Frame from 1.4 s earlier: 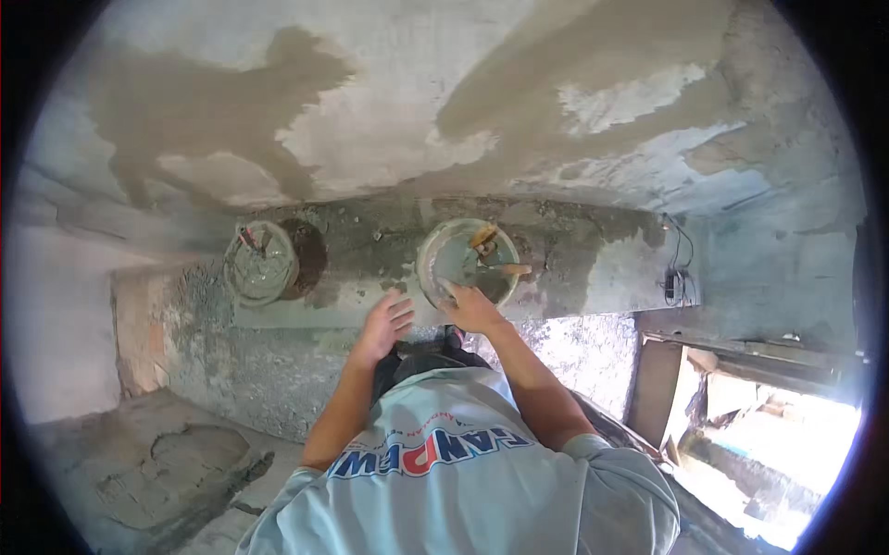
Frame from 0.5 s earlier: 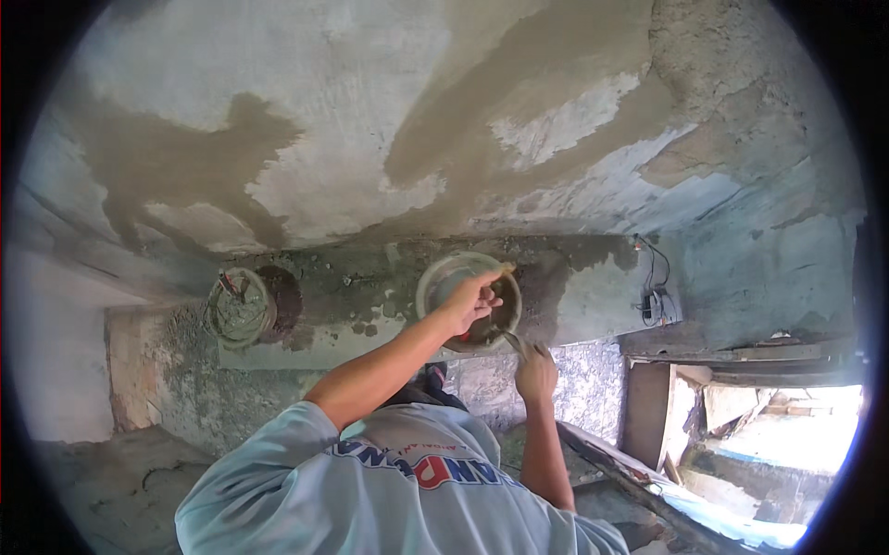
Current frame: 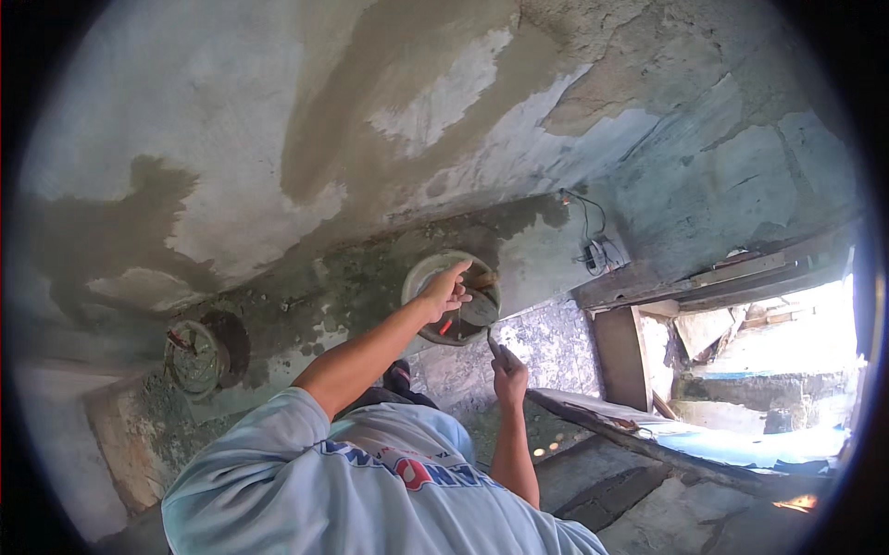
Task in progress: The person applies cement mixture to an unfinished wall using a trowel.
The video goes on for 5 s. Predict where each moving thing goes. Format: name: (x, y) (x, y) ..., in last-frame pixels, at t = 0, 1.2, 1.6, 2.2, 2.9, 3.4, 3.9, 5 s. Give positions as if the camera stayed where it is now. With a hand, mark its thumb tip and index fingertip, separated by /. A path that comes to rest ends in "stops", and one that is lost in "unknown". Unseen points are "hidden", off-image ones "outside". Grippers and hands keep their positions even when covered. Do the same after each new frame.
bucket of cement mix: (196, 358) (196, 357) (199, 354) (230, 347) stops
large oval trowel: (492, 339) (333, 352) (284, 335) (201, 324) (150, 386) (165, 391) (177, 382) (175, 371)
pointed trowel with orange and black handle: (181, 341) (181, 341) (181, 341) (181, 341) (232, 339) (230, 337) (239, 358) (188, 353)
left hand: (468, 261)/(464, 281) (182, 382)/(190, 384) (179, 335)/(190, 339) (193, 369)/(195, 361) (171, 417)/(177, 416) (188, 422)/(197, 434) (199, 415)/(204, 423) (191, 395)/(200, 408)
right hand: (497, 363)/(503, 347) (343, 374)/(343, 361) (288, 399)/(294, 390) (245, 387)/(248, 362) (244, 341)/(245, 337) (244, 333)/(250, 330) (248, 363)/(258, 357) (222, 375)/(220, 360)

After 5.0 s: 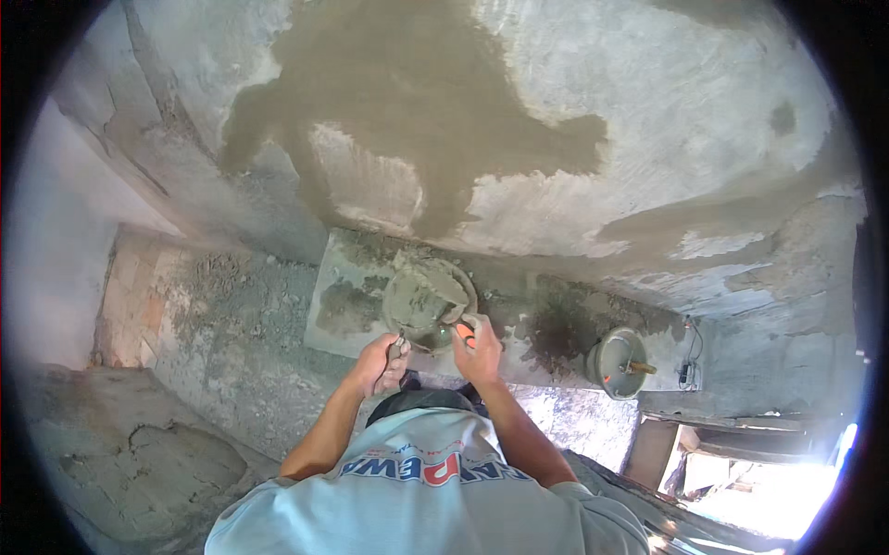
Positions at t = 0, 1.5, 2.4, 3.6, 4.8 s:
large oval trowel: (414, 302) (395, 270) (396, 304) (416, 291) (445, 290)
pointed trowel with orange and black handle: (442, 294) (500, 293) (447, 273) (504, 325) (630, 387)
left hand: (395, 333)/(402, 352) (376, 309)/(381, 332) (373, 333)/(375, 354) (396, 333)/(400, 354) (429, 331)/(439, 350)
right hand: (455, 334)/(465, 319) (499, 349)/(505, 337) (474, 309)/(466, 321) (514, 354)/(521, 345) (538, 420)/(539, 418)

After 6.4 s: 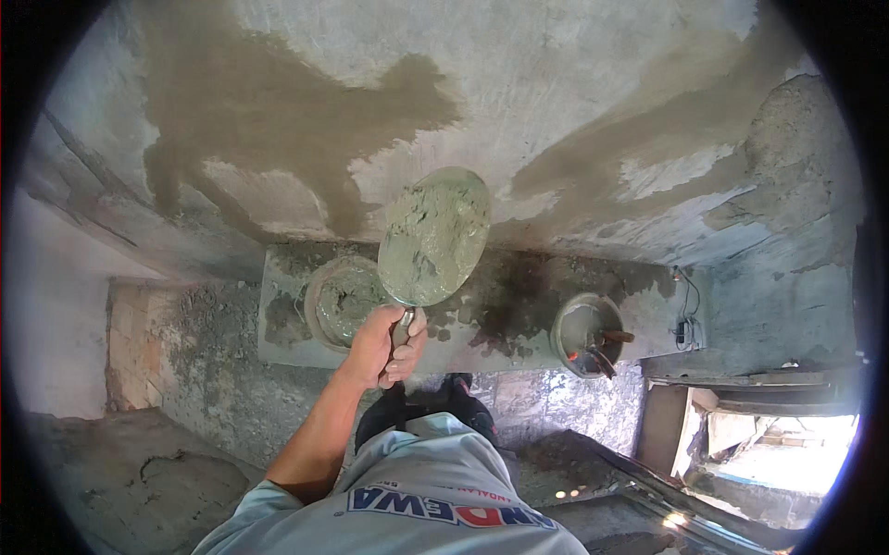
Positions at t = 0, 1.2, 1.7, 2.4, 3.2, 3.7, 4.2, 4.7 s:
large oval trowel: (432, 241) (373, 242) (382, 272) (350, 334) (359, 331) (381, 314) (420, 290) (453, 288)
small trowel with wooden handle: (614, 336) (614, 336) (614, 336) (613, 336) (642, 320) (649, 375) (661, 339) (554, 285)
left hand: (402, 305)/(410, 336) (355, 304)/(370, 333) (369, 328)/(379, 353) (351, 393)/(367, 411) (363, 387)/(378, 408) (369, 364)/(380, 385) (398, 341)/(407, 362) (439, 339)/(445, 356)
right hand: (531, 503)/(535, 502) (633, 407)/(624, 406) (520, 488)/(510, 482) (590, 338)/(588, 337) (639, 349)/(645, 343) (664, 380)/(669, 381) (640, 350)/(641, 355) (562, 314)/(565, 302)

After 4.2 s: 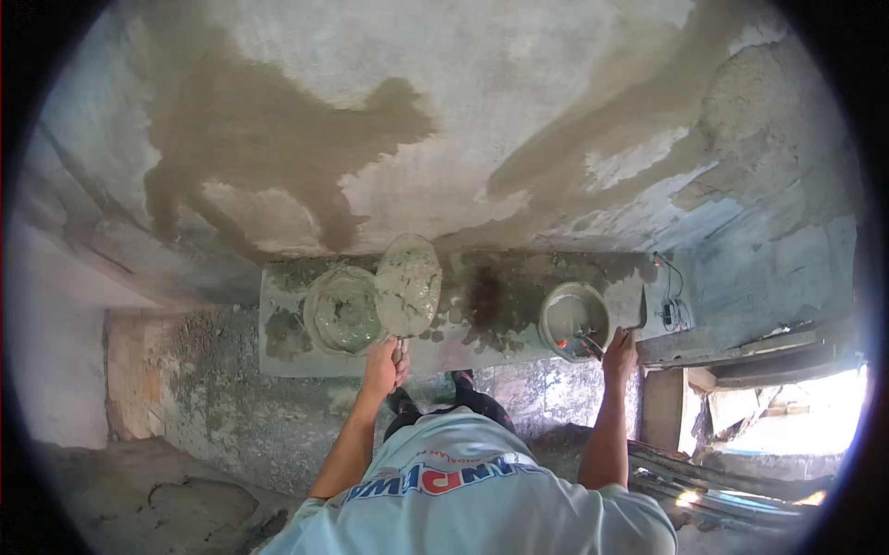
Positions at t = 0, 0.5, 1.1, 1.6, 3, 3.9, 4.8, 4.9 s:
large oval trowel: (408, 289) (439, 286) (446, 271) (452, 250) (371, 330) (371, 332) (372, 324) (371, 324)
small trowel with wooden handle: (639, 314) (532, 268) (500, 231) (501, 226) (511, 241) (503, 230) (509, 232) (517, 236)
left hand: (392, 337)/(402, 356) (429, 334)/(437, 349) (441, 316)/(441, 338) (451, 298)/(457, 314) (387, 372)/(405, 387) stops
right hand: (621, 328)/(624, 333) (539, 296)/(541, 286) (524, 261)/(528, 249) (521, 243)/(527, 235) (520, 261)/(523, 253) (514, 247)/(521, 245) (518, 246)/(522, 244) (527, 248)/(532, 246)

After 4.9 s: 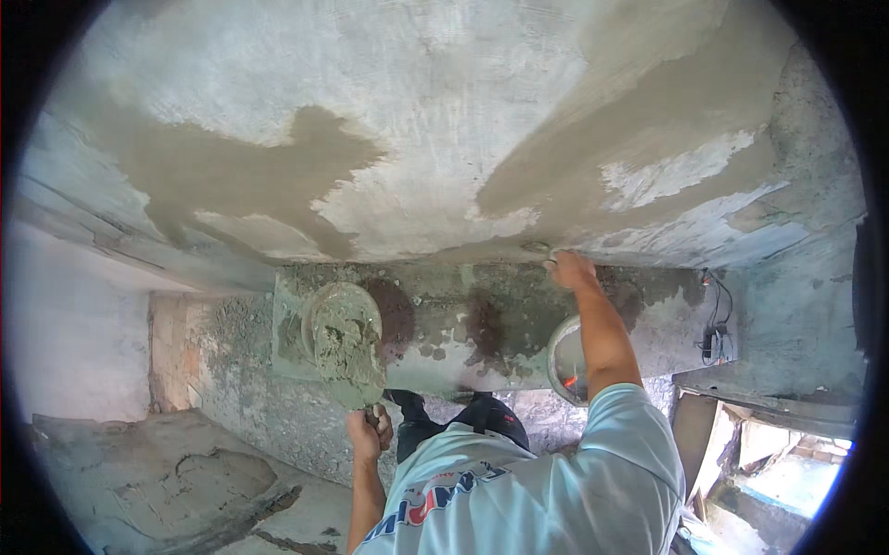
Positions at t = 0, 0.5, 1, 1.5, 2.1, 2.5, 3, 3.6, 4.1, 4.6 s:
bucket of water: (575, 359) (575, 359) (575, 359) (575, 359) (575, 359) (595, 356) (606, 354) (630, 337) stops
large oval trowel: (349, 357) (346, 357) (349, 352) (358, 347) (388, 341) (387, 345) (403, 339) (438, 349) (442, 340) (454, 323)
small trowel with wooden handle: (538, 250) (519, 262) (536, 238) (523, 247) (586, 262) (581, 322) (659, 324) (683, 303) (514, 338) (496, 324)
left hand: (358, 402)/(376, 418) (355, 400)/(374, 415) (357, 395)/(373, 412) (364, 390)/(378, 407) (387, 386)/(400, 405) (391, 389)/(399, 406) (401, 387)/(408, 403) (427, 398)/(427, 411) (449, 385)/(438, 399) (461, 362)/(456, 368)
right hand: (549, 264)/(558, 261) (532, 279)/(536, 276) (544, 263)/(551, 257) (536, 270)/(542, 263) (580, 291)/(589, 288) (556, 347)/(569, 349) (633, 335)/(637, 338) (654, 323)/(659, 320) (530, 370)/(531, 362) (517, 344)/(517, 334)

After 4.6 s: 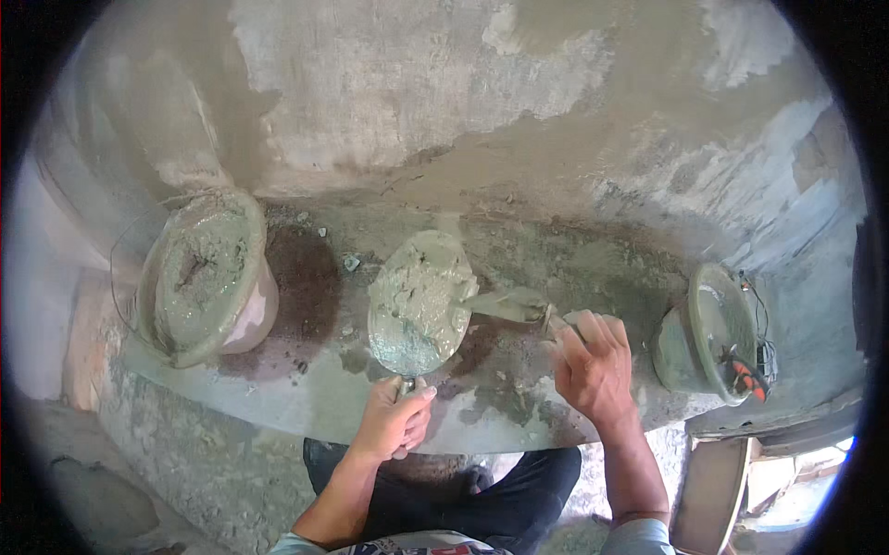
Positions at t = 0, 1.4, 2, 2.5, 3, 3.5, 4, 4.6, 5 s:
large oval trowel: (421, 305) (394, 304) (400, 302) stops
small trowel with wooden handle: (511, 307) (539, 163) (509, 171) (546, 154) (498, 199) (577, 160) (504, 288) (504, 266) (539, 218)
right hand: (553, 349)/(556, 326) (568, 190)/(580, 191) (534, 195)/(534, 198) (559, 185)/(569, 180) (517, 225)/(531, 216) (584, 196)/(593, 196) (545, 312)/(552, 290) (540, 296)/(542, 278) (564, 252)/(573, 235)

